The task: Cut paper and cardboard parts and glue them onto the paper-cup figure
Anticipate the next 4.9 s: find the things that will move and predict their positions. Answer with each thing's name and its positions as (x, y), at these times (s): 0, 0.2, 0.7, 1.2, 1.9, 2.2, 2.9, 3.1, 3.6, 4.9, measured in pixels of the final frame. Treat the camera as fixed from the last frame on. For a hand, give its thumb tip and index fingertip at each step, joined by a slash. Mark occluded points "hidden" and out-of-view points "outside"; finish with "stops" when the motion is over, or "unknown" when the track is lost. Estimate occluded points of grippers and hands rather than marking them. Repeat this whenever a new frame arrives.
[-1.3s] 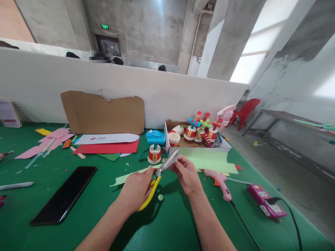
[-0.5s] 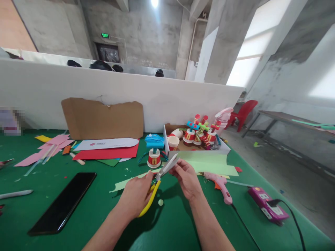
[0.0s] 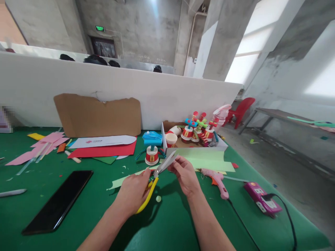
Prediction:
scissors with yellow and red handles: (155, 175) (156, 175) (156, 175) (156, 174) (155, 175) (155, 175) (147, 168) (151, 169) (155, 176) (155, 175)
small light green paper circle: (171, 162) (171, 162) (171, 162) (171, 162) (170, 162) (170, 161) (171, 160) (169, 161) (180, 155) (174, 160)
left hand: (147, 184)/(150, 176) (147, 183)/(150, 175) (147, 183)/(150, 176) (147, 184)/(150, 175) (147, 184)/(150, 176) (147, 184)/(149, 176) (143, 176)/(141, 174) (148, 175)/(145, 176) (147, 184)/(149, 179) (149, 184)/(150, 179)
right hand: (171, 160)/(171, 160) (171, 160)/(171, 160) (171, 160)/(170, 159) (171, 160)/(170, 159) (171, 160)/(170, 159) (172, 159)/(171, 159) (172, 158)/(171, 156) (169, 160)/(171, 159) (182, 153)/(183, 155) (174, 158)/(175, 159)

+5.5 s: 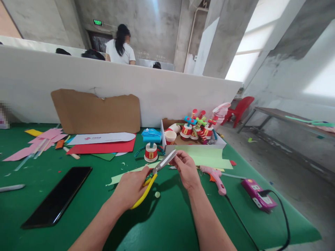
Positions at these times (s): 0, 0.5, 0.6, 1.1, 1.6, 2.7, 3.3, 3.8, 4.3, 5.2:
scissors with yellow and red handles: (154, 172) (155, 171) (155, 172) (154, 171) hidden (112, 165) stops
small light green paper circle: (173, 157) (173, 157) (173, 157) (173, 156) (159, 161) (161, 162) (155, 167) (157, 196) stops
white pen: hidden hidden hidden hidden hidden hidden hidden hidden (177, 167) (180, 180)
right hand: (173, 154)/(174, 155) (173, 154)/(174, 155) (173, 154)/(174, 155) (173, 154)/(174, 155) (159, 163)/(161, 159) (160, 160)/(164, 159) (155, 165)/(158, 163) (156, 167)/(154, 170) (183, 168)/(178, 165) (163, 176)/(164, 175)

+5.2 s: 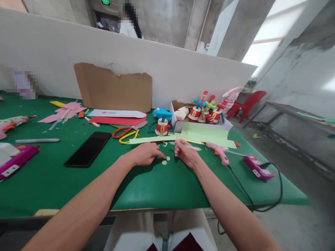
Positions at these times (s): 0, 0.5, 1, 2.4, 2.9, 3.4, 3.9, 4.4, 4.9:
white pen: (191, 147) (189, 151) (184, 154) stops
left hand: (156, 155)/(167, 160) (152, 154)/(163, 161) (152, 158)/(162, 164) stops
right hand: (176, 142)/(176, 143) (173, 150)/(175, 152) (166, 155)/(172, 157) stops

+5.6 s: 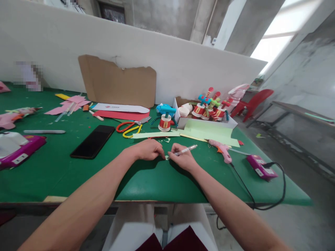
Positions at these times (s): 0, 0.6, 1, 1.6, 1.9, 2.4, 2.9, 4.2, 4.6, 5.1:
white pen: (185, 150) (185, 150) (185, 150) (185, 150) (184, 150) (185, 150) (187, 148) (193, 152) stops
left hand: (157, 153)/(165, 160) (156, 153)/(165, 160) (156, 153)/(165, 160) (156, 153)/(165, 160) (156, 153)/(165, 160) (156, 153)/(165, 160) (156, 153)/(165, 159) (163, 157)/(172, 158) stops
right hand: (169, 153)/(174, 155) (170, 152)/(174, 155) (169, 152)/(174, 154) (169, 152)/(174, 155) (168, 152)/(173, 155) (168, 153)/(173, 155) (171, 149)/(176, 152) (179, 152)/(183, 155) stops

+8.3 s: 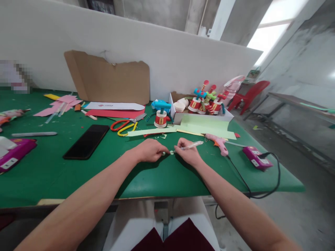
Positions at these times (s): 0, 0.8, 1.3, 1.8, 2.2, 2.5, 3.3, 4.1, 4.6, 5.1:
right hand: (175, 146)/(180, 149) (175, 147)/(180, 150) (177, 144)/(182, 148) (174, 147)/(179, 149) (174, 147)/(179, 150) (175, 147)/(180, 150) (179, 139)/(182, 142) (175, 148)/(180, 149) stops

